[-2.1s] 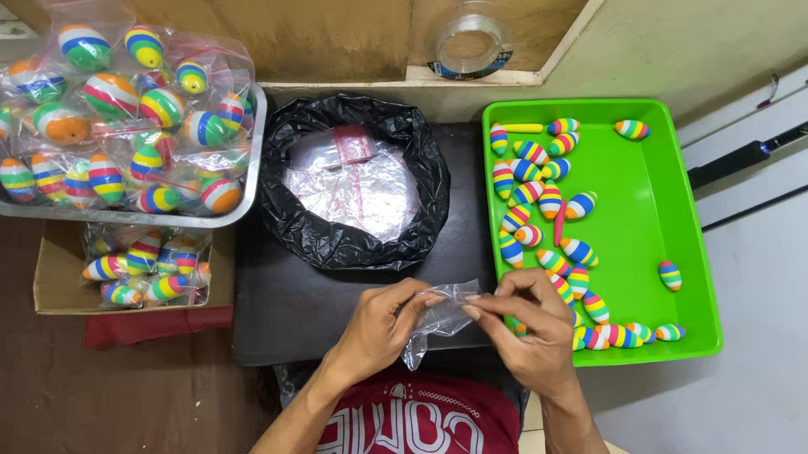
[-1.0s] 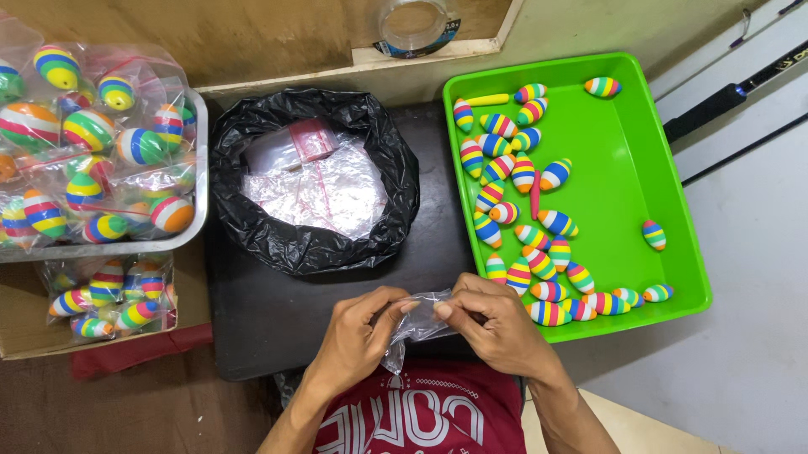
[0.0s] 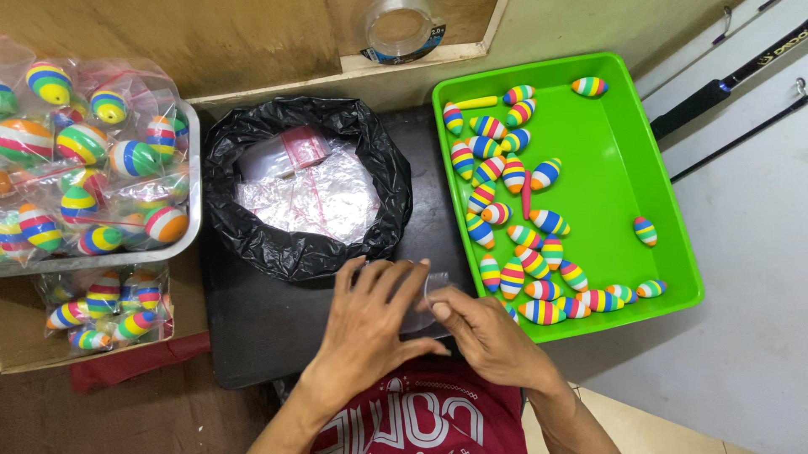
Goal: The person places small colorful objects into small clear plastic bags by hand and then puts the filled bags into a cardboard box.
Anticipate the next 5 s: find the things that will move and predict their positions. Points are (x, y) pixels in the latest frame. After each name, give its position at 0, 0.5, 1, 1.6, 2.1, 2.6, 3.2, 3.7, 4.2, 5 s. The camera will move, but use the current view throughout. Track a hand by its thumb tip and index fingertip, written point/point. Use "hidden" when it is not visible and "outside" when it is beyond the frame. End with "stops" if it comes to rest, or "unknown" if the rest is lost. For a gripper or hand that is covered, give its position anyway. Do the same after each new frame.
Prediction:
small clear zip bag: (424, 303) (429, 302) (432, 284) (435, 291) (444, 277) (433, 283) (416, 305) (431, 279) (436, 296) (419, 266)
striped float with yellow tip: (549, 222) (549, 222) (549, 222) (557, 219) (535, 240) (433, 268) (422, 324) (429, 301) (430, 319) (419, 293)
left hand: (448, 351)/(425, 272) (428, 311)/(431, 276) (451, 305)/(437, 258) (461, 324)/(434, 257) (466, 307)/(445, 242) (451, 316)/(460, 259) (410, 303)/(458, 278) (418, 291)/(435, 273) (416, 300)/(442, 293) (426, 321)/(420, 280)
right hand: (437, 315)/(425, 318) (433, 345)/(421, 301) (519, 283)/(514, 238) (563, 235)/(561, 210) (545, 266)/(549, 226) (471, 284)/(462, 260) (453, 281)/(448, 278) (470, 260)/(470, 254) (450, 267)/(436, 267) (458, 262)/(454, 235)

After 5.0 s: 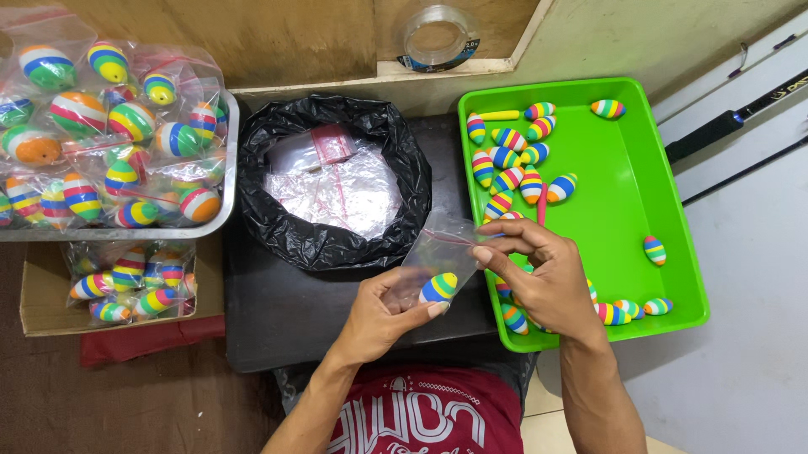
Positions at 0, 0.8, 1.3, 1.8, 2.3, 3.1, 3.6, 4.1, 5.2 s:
small clear zip bag: (441, 262) (436, 266) (425, 275) (419, 283) (410, 288) (397, 298) (390, 282) (219, 296) (153, 293)
striped float with yellow tip: (438, 289) (437, 279) (426, 289) (419, 293) (413, 297) (398, 315) (394, 307) (229, 321) hidden
left hand: (443, 316)/(439, 277) (415, 259)/(415, 252) (408, 265)/(409, 260) (407, 276)/(412, 273) (405, 277)/(409, 275) (376, 277)/(384, 280) (389, 321)/(382, 287) (214, 338)/(199, 314) (157, 296)/(147, 289)
right hand: (480, 260)/(478, 234) (469, 260)/(462, 260) (451, 268)/(447, 268) (431, 272)/(430, 280) (413, 278)/(411, 282) (432, 284)/(434, 288) (428, 268)/(426, 271) (375, 271)/(368, 262) (390, 276)/(383, 283)

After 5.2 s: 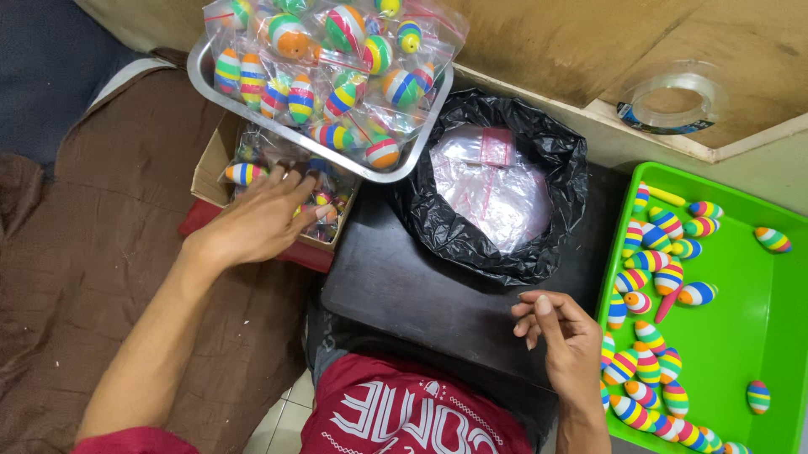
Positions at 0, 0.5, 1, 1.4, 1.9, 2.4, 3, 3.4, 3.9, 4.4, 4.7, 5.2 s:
small clear zip bag: hidden hidden hidden hidden hidden (493, 194) (537, 186) (522, 245) (536, 271) (551, 295) (566, 308) (573, 311)
left hand: (324, 216)/(311, 204) (341, 209)/(296, 194) (322, 195)/(295, 200) (338, 209)/(293, 194) (500, 239)/(482, 219) (503, 200)/(481, 174) (518, 166)/(508, 149) (516, 276)/(501, 266) (545, 304)/(539, 299) (578, 309)/(568, 303) (601, 319)/(594, 320) (597, 315)/(590, 318)
right hand: (542, 304)/(523, 305) (543, 312)/(524, 311) (538, 314)/(520, 313) (555, 324)/(536, 320) (571, 346)/(550, 341) (598, 366)/(565, 358) (591, 363)/(558, 355) (546, 327)/(548, 299) (563, 314)/(559, 316) (596, 314)/(585, 316) (617, 318)/(596, 336) (633, 343)/(628, 329)

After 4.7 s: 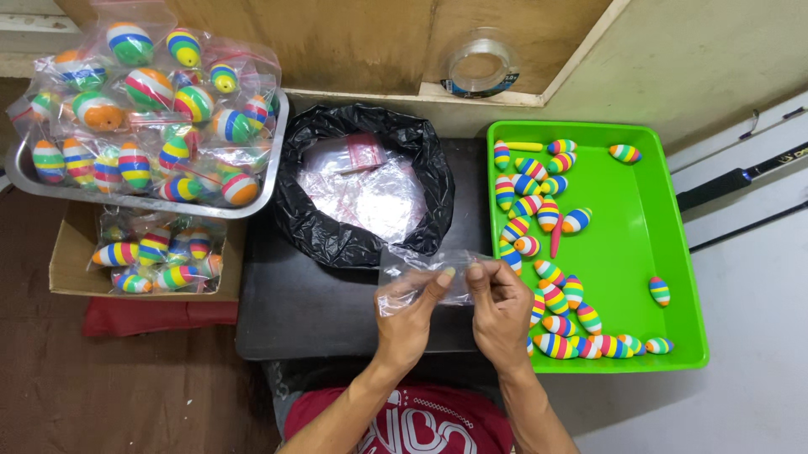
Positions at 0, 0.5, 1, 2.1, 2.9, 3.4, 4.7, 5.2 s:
small clear zip bag: (429, 277) (435, 278) (444, 278) (475, 293) (465, 288) (470, 297) (460, 284) (458, 290)
striped float with green tip: (553, 298) (553, 298) (553, 298) (553, 298) hidden hidden (437, 308) (441, 314)
left hand: (455, 276)/(454, 280) (450, 274)/(450, 279) (453, 290)/(445, 284) (487, 324)/(481, 263) (477, 317)/(471, 267) (483, 322)/(478, 268) (484, 325)/(467, 251) (451, 330)/(449, 304)
right hand: (474, 271)/(467, 293) (491, 287)/(490, 277) (516, 286)/(501, 283) (479, 310)/(465, 284) (551, 288)/(542, 269) (533, 324)/(546, 294) (472, 307)/(473, 295) (497, 300)/(488, 293)

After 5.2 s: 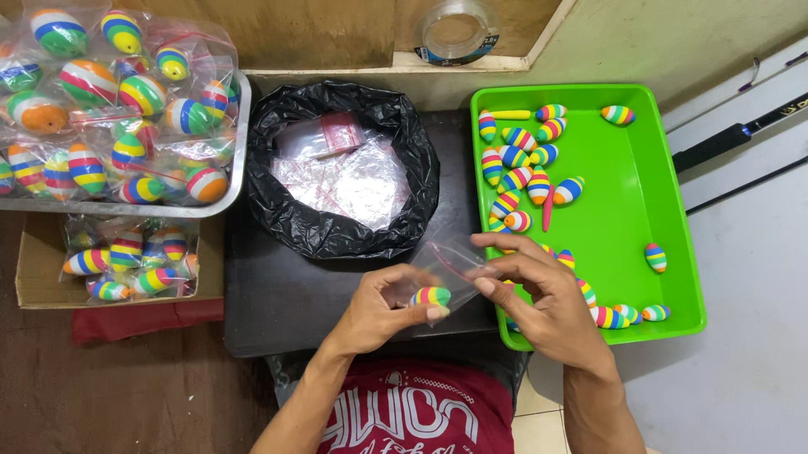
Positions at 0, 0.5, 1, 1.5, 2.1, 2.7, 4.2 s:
small clear zip bag: (442, 276) (440, 270) (441, 267) (441, 266) (444, 281) (443, 299) (310, 277)
striped float with green tip: (431, 298) (424, 298) (436, 284) (435, 281) (443, 290) (445, 306) (306, 316)
left hand: (438, 318)/(435, 289) (441, 325)/(433, 286) (431, 262)/(432, 248) (423, 259)/(425, 253) (438, 278)/(442, 275) (431, 291)/(439, 291) (290, 294)/(304, 285)
right hand: (482, 286)/(472, 279) (484, 278)/(488, 248) (484, 272)/(488, 240) (483, 270)/(492, 239) (459, 282)/(457, 273) (455, 292)/(462, 296) (461, 266)/(452, 260)

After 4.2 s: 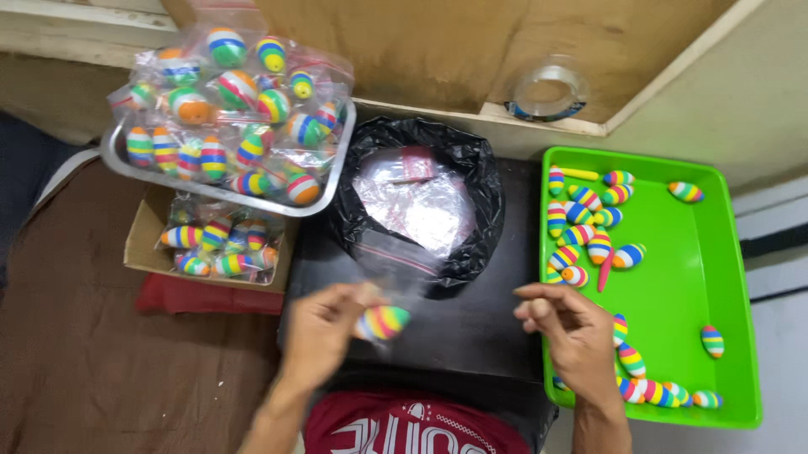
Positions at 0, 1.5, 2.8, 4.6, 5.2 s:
small clear zip bag: (390, 288) (238, 247) (233, 224) stops
small clear zip bag: hidden hidden hidden (414, 201) (461, 216)
left hand: (369, 300)/(379, 294) (267, 239)/(246, 241) (272, 276)/(276, 245) unknown
right hand: (532, 307)/(521, 299) (540, 322)/(525, 320) (442, 235)/(442, 219) (418, 221)/(415, 197) (488, 211)/(494, 206)

